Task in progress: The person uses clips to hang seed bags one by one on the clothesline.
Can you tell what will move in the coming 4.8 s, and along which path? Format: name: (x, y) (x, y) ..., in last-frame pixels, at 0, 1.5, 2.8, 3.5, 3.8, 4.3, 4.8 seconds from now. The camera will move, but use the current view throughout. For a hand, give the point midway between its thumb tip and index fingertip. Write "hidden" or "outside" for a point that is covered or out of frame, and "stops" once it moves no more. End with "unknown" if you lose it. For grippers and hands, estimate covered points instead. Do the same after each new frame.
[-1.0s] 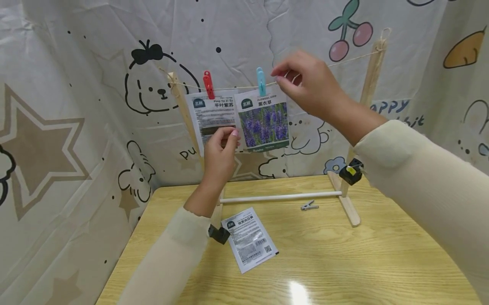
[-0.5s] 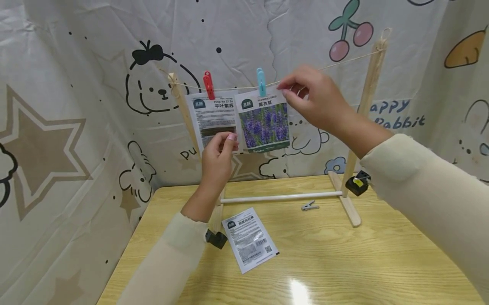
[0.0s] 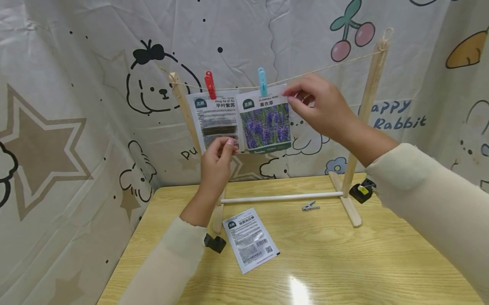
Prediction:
left hand: (234, 141) (236, 158) (240, 164) (239, 170) (239, 172) (240, 178) (239, 182)
right hand: (286, 99) (297, 126) (304, 145) (307, 150) (307, 154) (306, 161) (307, 168)

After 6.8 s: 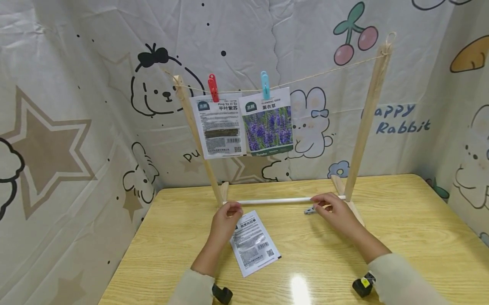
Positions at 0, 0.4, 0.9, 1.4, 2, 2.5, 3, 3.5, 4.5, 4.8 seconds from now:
left hand: (242, 207) (242, 210) (240, 211) (242, 218) (243, 223) (246, 224) (242, 225) (240, 220) (241, 220) (239, 216)
right hand: (311, 201) (313, 204) (316, 204) (317, 205) (317, 207) stops

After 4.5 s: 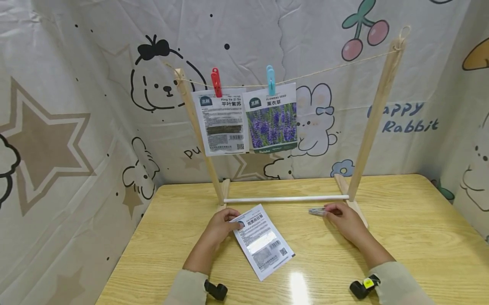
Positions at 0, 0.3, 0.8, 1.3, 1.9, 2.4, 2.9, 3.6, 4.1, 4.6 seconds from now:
white seed packet with printed text: (261, 241) (259, 238) (260, 237) (258, 237) (259, 236) (257, 236) (257, 232) (258, 227) (261, 226) (263, 224)
gray clothespin: (318, 212) (318, 212) (318, 211) (318, 211) (319, 209) (319, 206) (320, 203) (321, 199) (322, 198) (324, 194)
left hand: (242, 218) (240, 214) (241, 217) (242, 214) (242, 217) (241, 214) (240, 211) (241, 208) (242, 207) (244, 205)
right hand: (322, 211) (321, 210) (321, 207) (321, 207) (321, 205) (321, 202) (322, 200) (324, 196) (325, 195) (327, 191)

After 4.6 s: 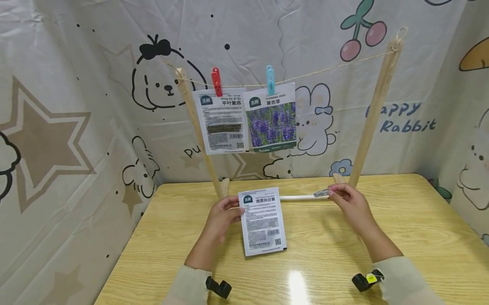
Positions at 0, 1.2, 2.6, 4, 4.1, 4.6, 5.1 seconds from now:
white seed packet with printed text: (262, 222) (266, 215) (275, 206) (286, 199) (286, 199) (290, 198) (293, 193)
gray clothespin: (322, 193) (328, 186) (336, 174) (347, 159) (347, 157) (349, 148) (353, 139)
left hand: (244, 203) (248, 196) (257, 188) (264, 180) (265, 180) (269, 177) (271, 173)
right hand: (325, 190) (331, 182) (339, 170) (349, 155) (350, 154) (351, 145) (353, 137)

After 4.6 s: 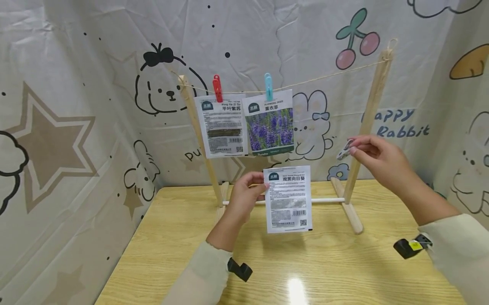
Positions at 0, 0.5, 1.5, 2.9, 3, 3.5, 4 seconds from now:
white seed packet with printed text: (288, 200) (291, 195) (294, 185) (303, 176) (303, 175) (310, 165) (312, 158)
gray clothespin: (345, 152) (348, 143) (348, 128) (341, 104) (341, 101) (343, 93) (343, 85)
left hand: (268, 180) (270, 176) (272, 167) (281, 157) (281, 156) (286, 148) (289, 141)
right hand: (347, 149) (348, 141) (349, 126) (341, 98) (341, 96) (343, 87) (345, 78)

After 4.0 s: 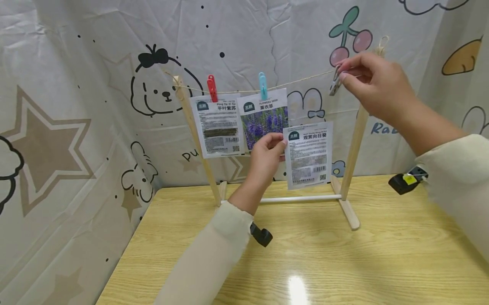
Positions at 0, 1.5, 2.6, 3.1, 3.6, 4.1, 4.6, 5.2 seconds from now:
white seed packet with printed text: (308, 156) (312, 129) (314, 120) (315, 119) (314, 120) (315, 119) stops
gray clothespin: (336, 83) (330, 65) (328, 47) (325, 49) (323, 57) (320, 64) (317, 70) (316, 73)
left hand: (285, 139) (288, 115) (288, 107) (289, 106) (289, 106) (290, 105) stops
right hand: (338, 76) (333, 57) (329, 38) (327, 39) (323, 47) (320, 55) (315, 61) (313, 64)

